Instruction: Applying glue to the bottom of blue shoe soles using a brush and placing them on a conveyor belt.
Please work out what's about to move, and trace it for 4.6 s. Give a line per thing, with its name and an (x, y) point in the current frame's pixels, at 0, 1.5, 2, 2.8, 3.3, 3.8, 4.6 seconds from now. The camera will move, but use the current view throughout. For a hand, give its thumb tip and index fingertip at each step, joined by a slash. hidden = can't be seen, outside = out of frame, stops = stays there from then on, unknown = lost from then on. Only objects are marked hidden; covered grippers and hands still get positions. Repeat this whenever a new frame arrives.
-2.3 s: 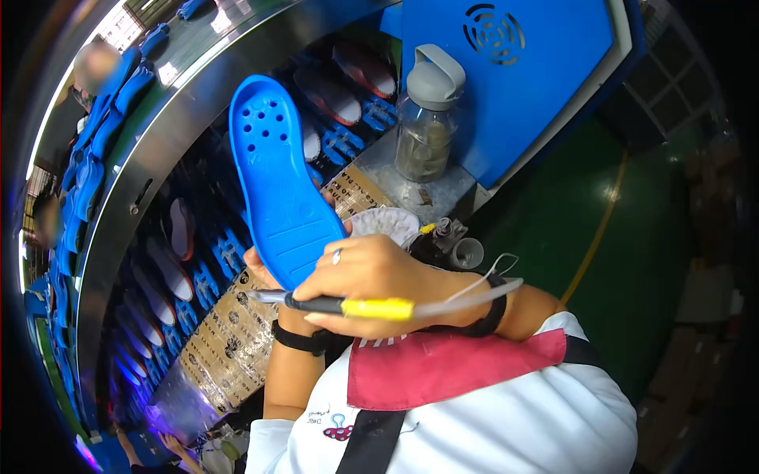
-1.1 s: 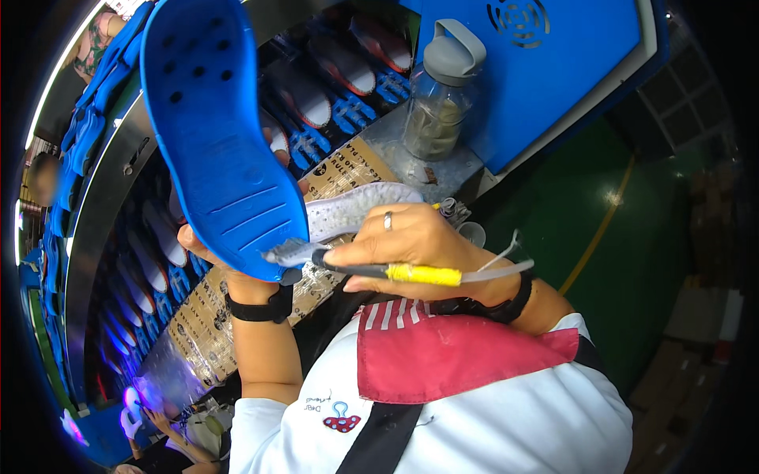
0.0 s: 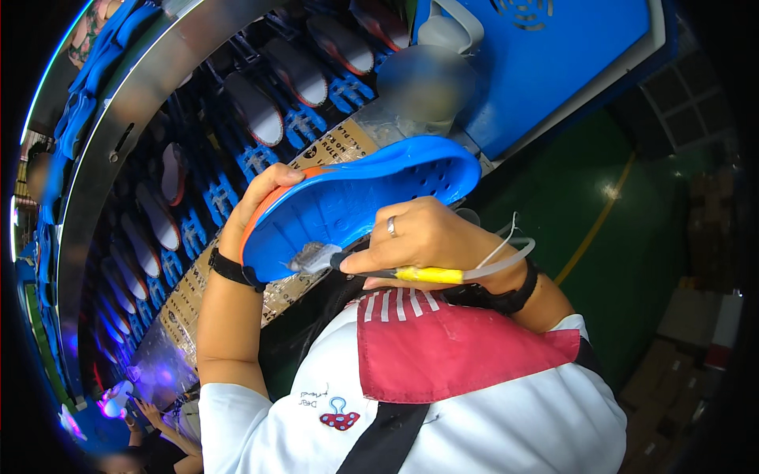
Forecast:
glue brush with yellow and black handle: (379, 270) (327, 309) (326, 256) (416, 181) (554, 245) (581, 241) (519, 235)
blue shoe sole with orange trim: (356, 201) (286, 158) (280, 162) (322, 175) outside outside outside
left hand: (287, 170)/(321, 174) (236, 209)/(309, 150) (249, 219)/(301, 164) (265, 212)/(321, 165) outside outside (129, 52)/(123, 18)
right hand: (370, 290)/(354, 275) (310, 307)/(304, 287) (297, 259)/(300, 232) (381, 192)/(386, 169) (538, 255)/(547, 226) (573, 251)/(574, 232) (509, 253)/(505, 227)

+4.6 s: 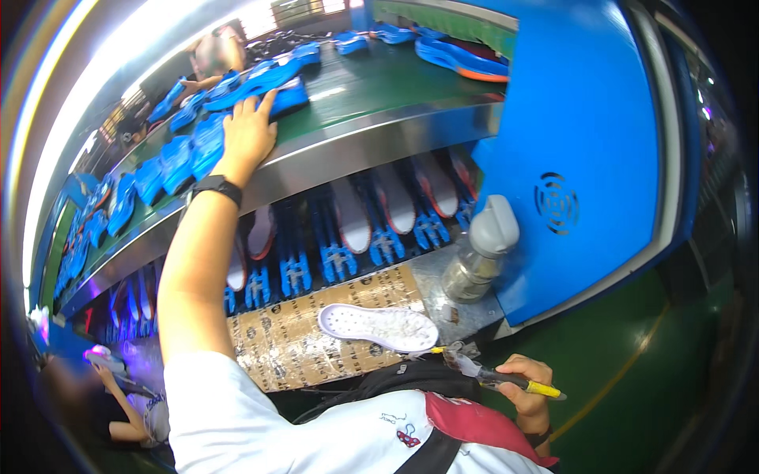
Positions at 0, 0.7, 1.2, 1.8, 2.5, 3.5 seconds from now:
glue brush with yellow and black handle: (508, 379) (461, 386) (465, 393) (463, 380) (479, 389) (484, 386)
blue shoe sole with orange trim: (288, 97) (288, 97) (288, 97) (288, 97) (288, 97) (288, 139)
blue shoe sole with orange trim: (255, 85) (255, 85) (297, 63) (202, 131) hidden hidden
blue shoe sole with orange trim: (210, 145) (147, 174) (134, 193) hidden hidden hidden
blue shoe sole with orange trim: hidden (253, 111) (253, 111) (253, 111) (211, 121) (216, 125)
left hand: (269, 126)/(272, 91) (151, 184)/(155, 174) (300, 74)/(289, 40) (196, 130)/(203, 106) (235, 125)/(235, 103) (224, 171)/(220, 151)
right hand: (496, 390)/(500, 372) (446, 396)/(452, 376) (447, 401)/(456, 384) (448, 389)/(453, 370) (461, 396)/(468, 379) (467, 393)/(472, 374)

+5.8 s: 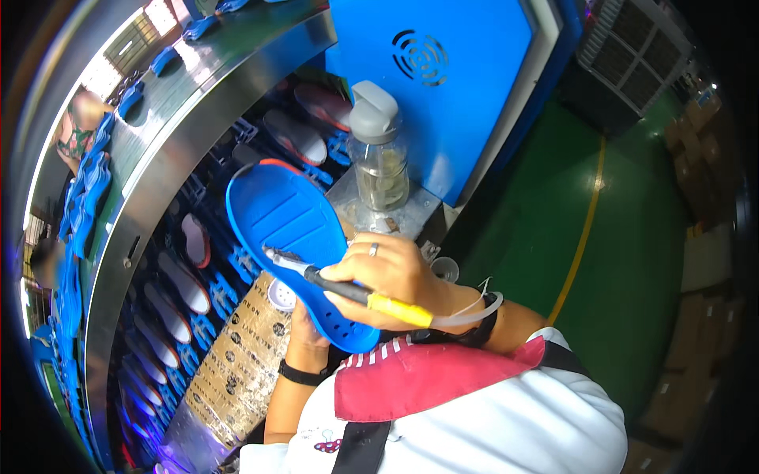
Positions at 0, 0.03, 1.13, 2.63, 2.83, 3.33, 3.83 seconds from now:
glue brush with yellow and black handle: (350, 290) (345, 304) (341, 362) (368, 336) (365, 317) (381, 299) (320, 307)
blue shoe sole with orange trim: (296, 249) (296, 246) (225, 267) (327, 296) (318, 284) (271, 300) (275, 284)
left hand: (295, 297)/(324, 269) (293, 295)/(323, 269) (234, 290)/(271, 253) (298, 289)/(311, 289) (288, 289)/(307, 286) (241, 317)/(266, 289) (239, 319)/(275, 277)
right hand: (335, 299)/(328, 282) (333, 306)/(324, 290) (333, 370)/(313, 348) (368, 356)/(352, 341) (366, 339)/(350, 322) (373, 318)/(359, 298) (303, 311)/(297, 295)

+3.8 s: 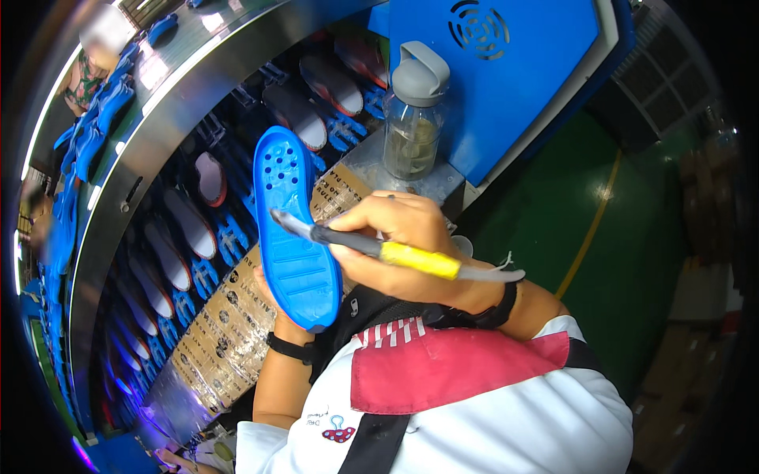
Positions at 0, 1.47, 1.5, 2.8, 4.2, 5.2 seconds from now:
glue brush with yellow and black handle: (365, 245) (344, 307) (344, 299) (378, 337) (433, 275) (542, 229)
blue shoe sole with orange trim: (294, 231) (201, 218) (200, 219) (346, 258) (291, 179) outside
left hand: (253, 263)/(297, 223) (182, 277)/(216, 187) (181, 279)/(211, 189) (284, 228)/(322, 229) (232, 200)/(279, 175) outside
right hand: (344, 249)/(343, 229) (329, 338)/(306, 312) (328, 330)/(308, 303) (366, 352)/(350, 342) (412, 287)/(414, 259) (527, 241)/(530, 218)

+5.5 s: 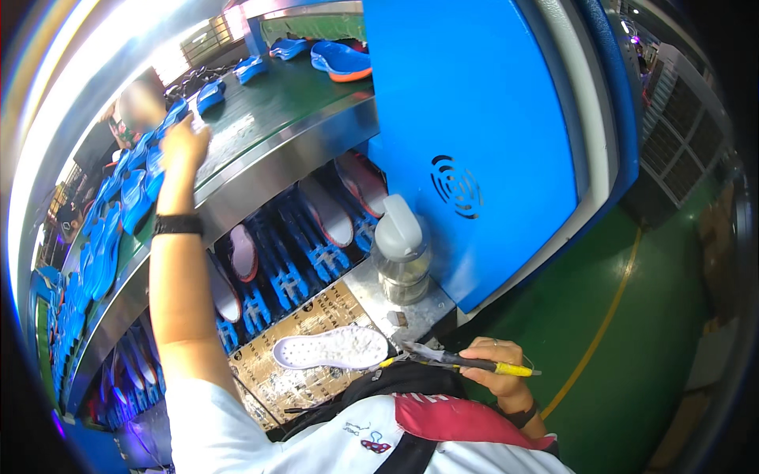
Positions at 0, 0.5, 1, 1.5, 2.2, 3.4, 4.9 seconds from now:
glue brush with yellow and black handle: (474, 363) (433, 381) (461, 367) (350, 359) (305, 403) (296, 415) (342, 395)
blue shoe sole with orange trim: (157, 175) (170, 215) (191, 227) (323, 321) (261, 322) (256, 305) (276, 332)
left hand: (202, 130)/(188, 115) (131, 256)/(120, 242) (182, 270)/(222, 230) (309, 366)/(348, 334) (264, 367)/(298, 341) (222, 339)/(263, 328) (257, 348)/(275, 339)
right hand: (461, 374)/(462, 354) (420, 395)/(419, 375) (442, 371)/(442, 354) (338, 353)/(334, 344) (291, 403)/(281, 397) (289, 430)/(279, 414) (336, 409)/(324, 393)

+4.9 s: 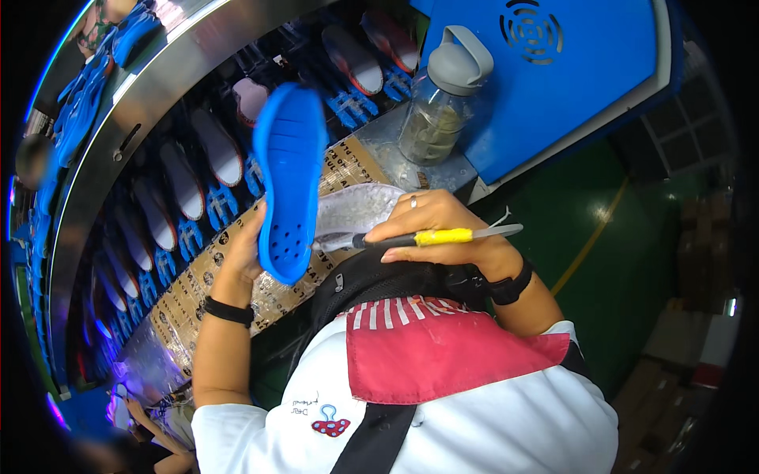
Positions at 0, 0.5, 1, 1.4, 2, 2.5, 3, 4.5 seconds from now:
glue brush with yellow and black handle: (397, 241) (417, 223) (325, 215) (300, 257) (320, 309) (334, 305) (358, 323) (362, 327)
blue shoe sole with orange trim: (289, 184) (298, 229) (293, 192) (272, 174) (221, 167) (208, 153) (270, 152) (320, 220)
left hand: (266, 205)/(285, 195) (255, 237)/(301, 217) (248, 225)/(291, 194) (225, 224)/(275, 180) (181, 224)/(243, 145) (162, 236)/(222, 142) (183, 207)/(265, 157) (267, 184)/(306, 187)
right hand: (388, 262)/(373, 239) (398, 240)/(393, 215) (312, 214)/(311, 191) (289, 261)/(280, 236) (307, 318)/(291, 294) (324, 325)/(305, 296) (344, 342)/(327, 325) (354, 330)/(333, 320)

